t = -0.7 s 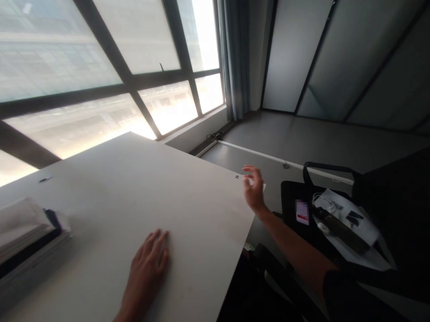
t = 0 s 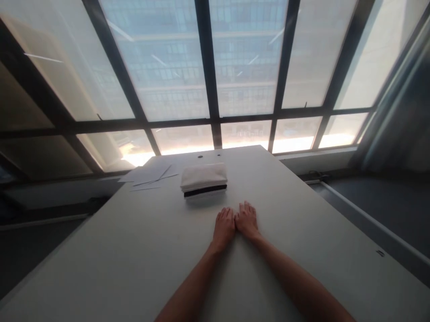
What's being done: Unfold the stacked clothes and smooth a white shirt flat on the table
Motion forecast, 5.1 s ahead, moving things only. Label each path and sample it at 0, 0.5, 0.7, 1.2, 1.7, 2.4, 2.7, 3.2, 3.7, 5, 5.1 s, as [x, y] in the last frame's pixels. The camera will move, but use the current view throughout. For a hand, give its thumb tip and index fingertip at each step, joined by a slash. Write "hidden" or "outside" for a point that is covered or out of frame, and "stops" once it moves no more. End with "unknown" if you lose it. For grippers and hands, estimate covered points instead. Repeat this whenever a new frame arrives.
white shirt: [204, 176] [204, 176] [204, 176] [204, 176] [204, 176] [204, 176] [204, 176] [204, 176] [206, 176] [225, 183] [226, 183]
dark navy shirt: [206, 191] [206, 191] [206, 191] [206, 191] [206, 191] [206, 191] [206, 191] [206, 191] [208, 190] [228, 199] [227, 199]
left hand: [232, 218]/[233, 209] [202, 216]/[202, 207] [202, 215]/[201, 207] [200, 214]/[198, 207] [197, 214]/[190, 205] [192, 214]/[183, 204] [184, 206]/[169, 201] [189, 204]/[185, 193] [191, 201]/[190, 195] [208, 212]/[208, 203] [208, 211]/[208, 202]
right hand: [238, 213]/[239, 203] [236, 214]/[238, 204] [237, 214]/[238, 205] [236, 214]/[238, 204] [238, 214]/[238, 204] [239, 214]/[239, 202] [235, 203]/[241, 192] [233, 193]/[235, 183] [228, 189]/[223, 183] [248, 197]/[243, 193] [248, 198]/[243, 192]

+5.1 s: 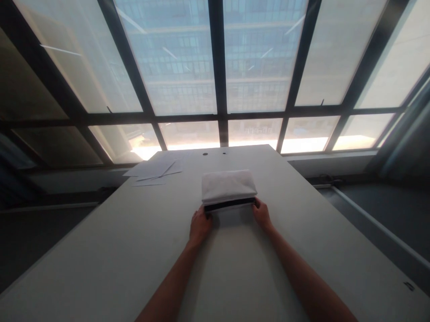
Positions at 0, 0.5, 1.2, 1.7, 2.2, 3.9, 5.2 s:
white shirt: [229, 185] [229, 186] [229, 185] [229, 185] [229, 185] [243, 177] [251, 173]
dark navy shirt: [230, 204] [230, 203] [230, 203] [230, 203] [230, 203] [242, 192] [254, 194]
left hand: [208, 215]/[210, 205] [208, 216]/[209, 206] [208, 216]/[209, 206] [208, 216]/[208, 206] [207, 214]/[207, 202] [230, 205]/[227, 196] [251, 186]/[248, 171]
right hand: [252, 204]/[247, 197] [253, 205]/[248, 197] [253, 204]/[250, 197] [254, 206]/[252, 198] [254, 206]/[252, 198] [260, 202]/[270, 191] [268, 207]/[268, 205]

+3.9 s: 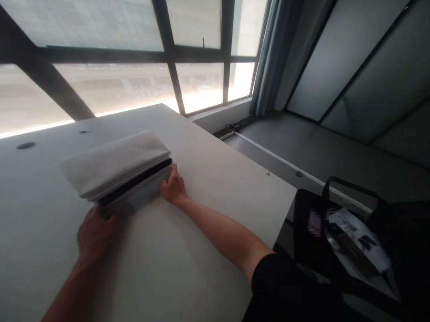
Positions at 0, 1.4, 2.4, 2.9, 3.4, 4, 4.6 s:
white shirt: [120, 163] [123, 153] outside outside outside hidden hidden
dark navy shirt: [136, 182] [150, 178] stops
left hand: [122, 208]/[112, 198] [141, 169]/[126, 151] unknown
right hand: [164, 181]/[172, 163] [174, 181]/[173, 179] [172, 187]/[170, 187] [170, 191]/[166, 194] [169, 193]/[166, 194] [167, 193]/[165, 195] [165, 194]/[162, 196]

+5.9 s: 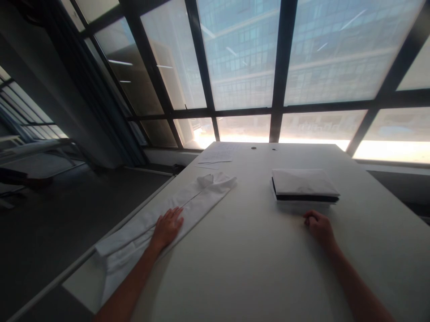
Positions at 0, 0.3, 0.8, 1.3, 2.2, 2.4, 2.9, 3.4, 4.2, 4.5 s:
white shirt: [165, 222] [158, 224] [153, 217] [166, 218] stops
off-white shirt: [304, 182] [304, 182] [304, 182] [304, 182] [304, 182] [304, 182] [300, 178] [195, 218] [202, 213] [205, 211]
left hand: [180, 218]/[181, 210] [172, 222]/[169, 218] [162, 206]/[161, 207] [195, 234]/[197, 229] [223, 206]/[220, 193] [263, 200]/[261, 184] [266, 159]/[265, 166] [154, 189]/[148, 187] unknown

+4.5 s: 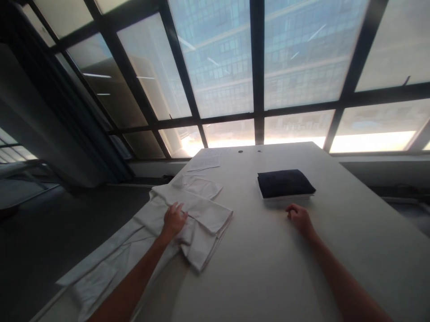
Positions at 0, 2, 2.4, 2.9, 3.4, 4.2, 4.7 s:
off-white shirt: [195, 219] [196, 243] [196, 243] [196, 243] [196, 231] [138, 268] [158, 250]
dark navy shirt: [285, 183] hidden [165, 218] [161, 201] [156, 233] stops

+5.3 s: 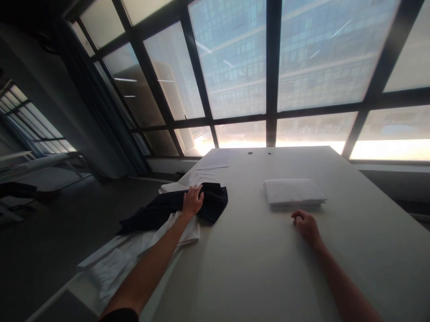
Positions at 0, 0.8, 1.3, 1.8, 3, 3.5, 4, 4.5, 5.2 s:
dark navy shirt: [178, 207] [209, 215] stops
white shirt: [294, 191] [292, 187] [221, 157] hidden [178, 206] [196, 204] [198, 198] [168, 201] [165, 204]
left hand: [203, 197]/[204, 190] [285, 197]/[283, 192] [203, 148]/[206, 151] unknown

